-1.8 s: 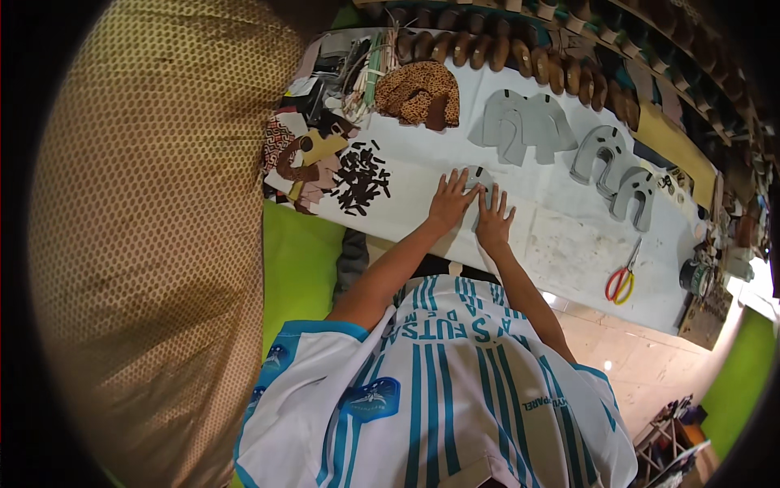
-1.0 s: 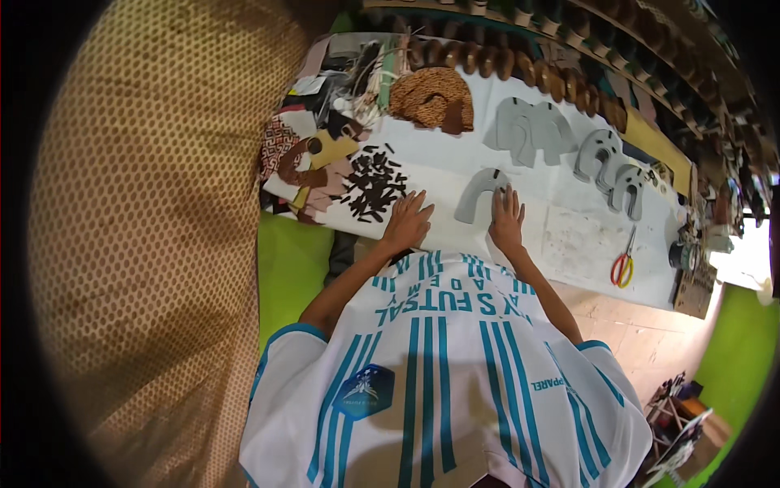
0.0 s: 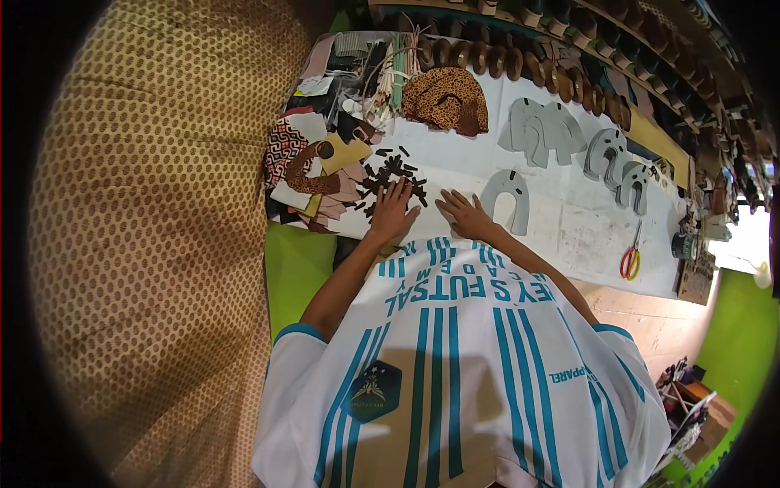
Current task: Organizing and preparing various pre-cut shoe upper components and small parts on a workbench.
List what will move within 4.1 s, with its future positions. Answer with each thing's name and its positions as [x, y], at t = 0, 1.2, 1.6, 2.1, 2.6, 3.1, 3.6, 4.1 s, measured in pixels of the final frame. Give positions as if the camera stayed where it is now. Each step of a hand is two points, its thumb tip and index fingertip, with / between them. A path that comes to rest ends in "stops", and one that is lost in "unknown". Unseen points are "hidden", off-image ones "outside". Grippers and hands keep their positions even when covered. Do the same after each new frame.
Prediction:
left hand: [415, 206]/[408, 184] [394, 164]/[391, 156] [394, 164]/[393, 158] [388, 161]/[385, 160] [395, 160]/[391, 157] [387, 159]/[382, 156] [391, 159]/[387, 158] [394, 162]/[388, 160]
right hand: [453, 228]/[437, 201] [450, 216]/[440, 203] [452, 211]/[447, 198] [451, 213]/[447, 202] [418, 179]/[415, 168] [404, 171]/[405, 167] stops

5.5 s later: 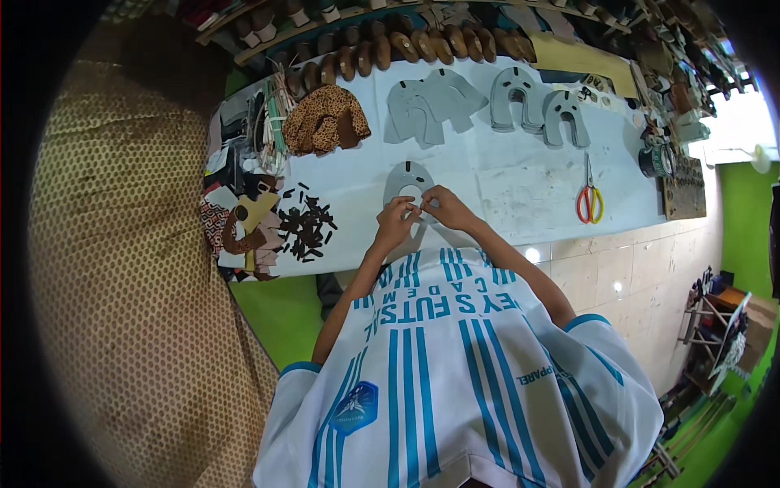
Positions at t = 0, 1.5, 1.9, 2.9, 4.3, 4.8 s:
small dark brown strip: [417, 207] [398, 184] stops
left hand: [416, 211]/[415, 210] [396, 186]/[394, 178] [396, 186]/[394, 177] [400, 187]/[398, 180] [396, 189]/[393, 186] [394, 189]/[390, 181]
right hand: [423, 207]/[425, 205] [409, 185]/[401, 170] unknown

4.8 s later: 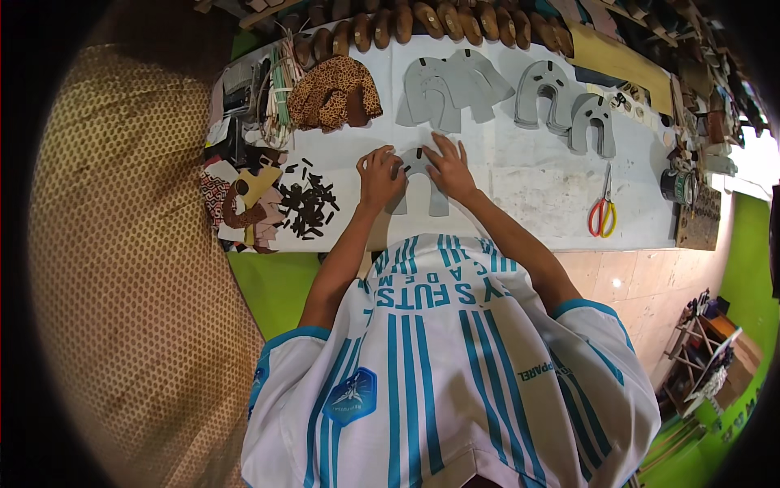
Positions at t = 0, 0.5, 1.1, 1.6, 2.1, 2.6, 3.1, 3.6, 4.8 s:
grey U-shaped shoe upper: [418, 166] [420, 167] [420, 202] [454, 252] [509, 287] [581, 205] [585, 124] [583, 115] [584, 114]
left hand: [403, 173]/[399, 164] [404, 174]/[400, 158] [403, 212]/[402, 202] [446, 264]/[435, 256] [497, 302]/[487, 293] [568, 217]/[559, 212] [570, 131]/[563, 128] [584, 135]/[583, 108] [573, 133]/[572, 102]
right hand: [427, 168]/[424, 149] [437, 171]/[437, 160] [439, 203]/[437, 194] [477, 255]/[475, 249] [529, 292]/[527, 283] [597, 214]/[600, 209] [605, 130]/[605, 129] [591, 120]/[591, 118] [595, 125]/[594, 124]

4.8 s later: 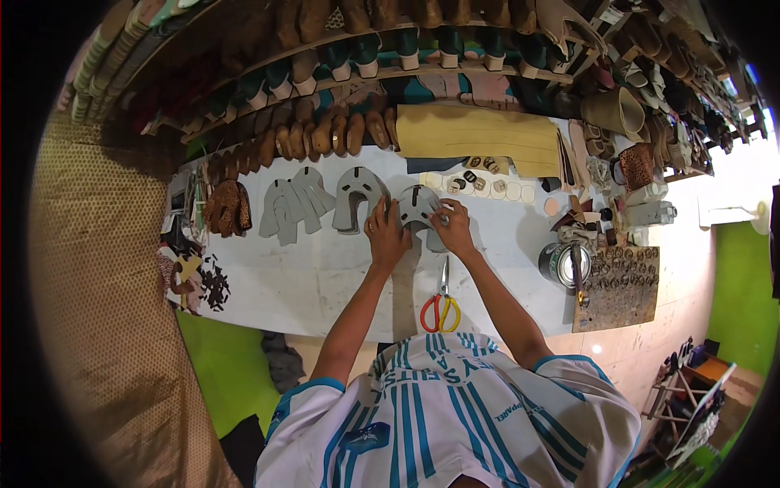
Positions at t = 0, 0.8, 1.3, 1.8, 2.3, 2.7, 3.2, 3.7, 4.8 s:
grey U-shaped shoe upper: [418, 207] [419, 232] [416, 244] [417, 209] [416, 205] stops
left hand: [404, 230]/[394, 200] [401, 233]/[401, 211] [398, 245]/[393, 245] [397, 210]/[391, 212] [399, 207]/[391, 199] [411, 205]/[405, 184] [412, 207]/[410, 186] [415, 210]/[411, 185] [415, 208]/[406, 158]
right hand: [430, 217]/[434, 215] [432, 235]/[434, 231] [437, 243]/[441, 244] [436, 210]/[440, 212] [434, 206]/[438, 204] [422, 204]/[433, 184] [423, 203]/[436, 184] [423, 205]/[433, 182] [415, 208]/[437, 159]

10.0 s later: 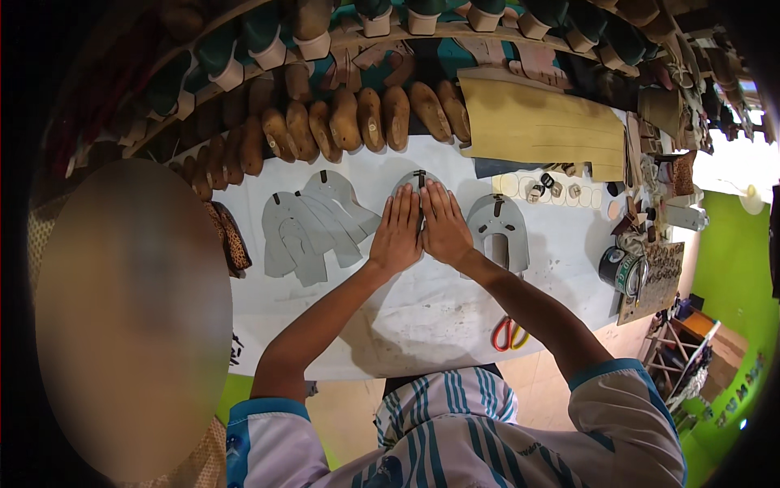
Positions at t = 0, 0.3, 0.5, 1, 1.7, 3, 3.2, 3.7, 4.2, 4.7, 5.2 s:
grey U-shaped shoe upper: [285, 220] [285, 220] [285, 220] [285, 220] [288, 221] [288, 351] [299, 403] [297, 339] [295, 321] [287, 331] [287, 331]
left hand: [420, 230]/[414, 193] [418, 224]/[413, 187] [419, 214]/[413, 177] [414, 278]/[378, 246] [287, 224]/[272, 204] [297, 337]/[294, 332] [299, 376]/[294, 373] [294, 314]/[290, 310] [319, 323]/[303, 296] [312, 341]/[299, 317] [241, 343]/[232, 331]
right hand: [426, 224]/[425, 188] [423, 220]/[421, 183] [424, 213]/[422, 176] [430, 268]/[448, 231] [336, 229]/[328, 211] [321, 339]/[320, 336] [326, 383]/[329, 378] [320, 316]/[325, 312] [323, 324]/[320, 296] [316, 325]/[306, 303] [254, 330]/[242, 318]

